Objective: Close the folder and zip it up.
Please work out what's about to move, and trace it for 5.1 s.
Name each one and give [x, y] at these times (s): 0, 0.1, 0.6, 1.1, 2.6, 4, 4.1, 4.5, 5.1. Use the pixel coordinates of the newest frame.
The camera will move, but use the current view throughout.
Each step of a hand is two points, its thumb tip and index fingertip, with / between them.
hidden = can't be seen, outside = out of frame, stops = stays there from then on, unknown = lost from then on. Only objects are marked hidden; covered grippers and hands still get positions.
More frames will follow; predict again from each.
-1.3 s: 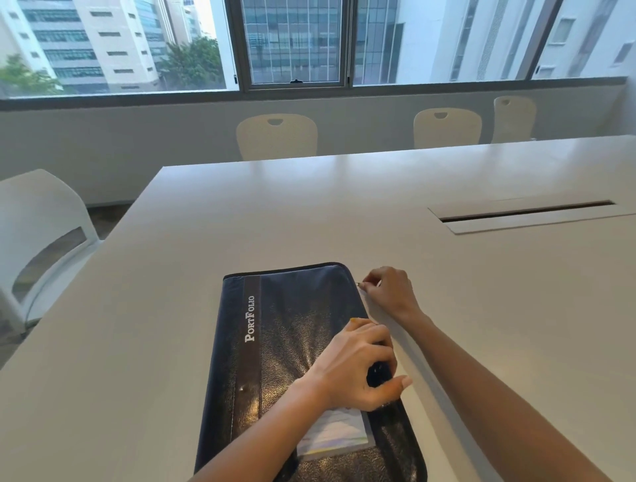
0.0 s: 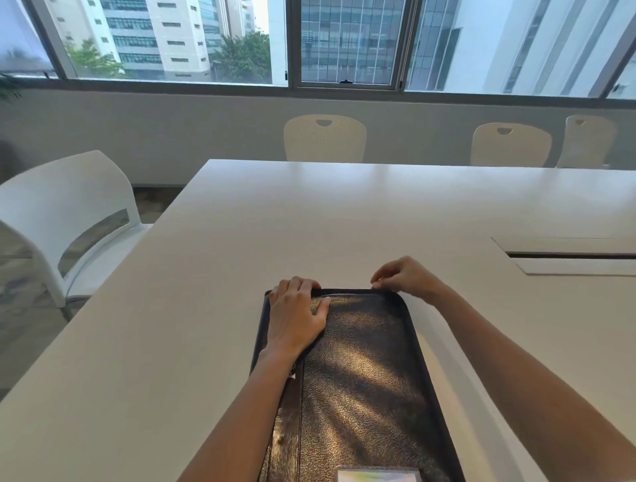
black leather zip portfolio folder: [353, 417] [352, 416] [355, 414] [341, 409] [348, 420] [348, 422] [347, 421] [347, 419] [324, 411]
left hand: [329, 297]/[317, 285] [329, 297]/[317, 285] [328, 294]/[310, 274] [300, 310]/[265, 295] [288, 333]/[271, 310] [281, 402]/[253, 390] [283, 402]/[254, 390] [285, 403]/[254, 389] [261, 392]/[232, 384]
right hand: [377, 285]/[373, 283] [369, 283]/[364, 282] [337, 279]/[337, 282] [316, 280]/[319, 281] [348, 353]/[345, 325] [415, 424]/[426, 389] [414, 420]/[426, 394] [419, 407]/[436, 419] [403, 400]/[416, 404]

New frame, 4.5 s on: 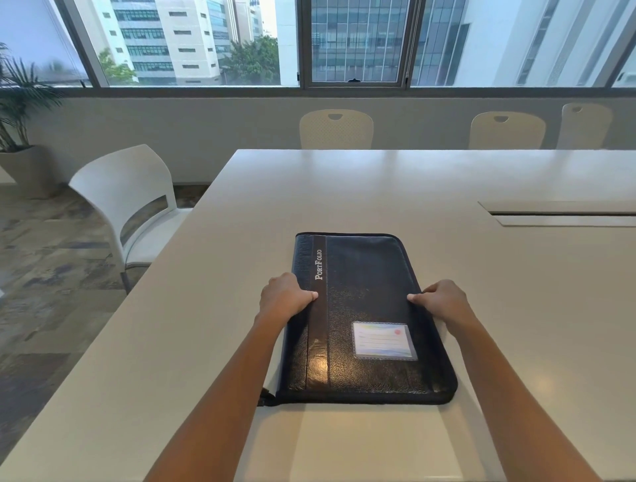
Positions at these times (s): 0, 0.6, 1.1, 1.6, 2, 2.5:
black leather zip portfolio folder: [359, 305] [342, 300] [290, 286] [242, 283] stops
left hand: [316, 293]/[294, 288] [299, 288]/[279, 285] [250, 274]/[229, 273] [200, 275]/[180, 274] stops
right hand: [409, 297]/[421, 307] [397, 292]/[406, 295] [347, 278]/[355, 280] [297, 272]/[308, 271] [292, 272]/[301, 274] [295, 276]/[298, 274]

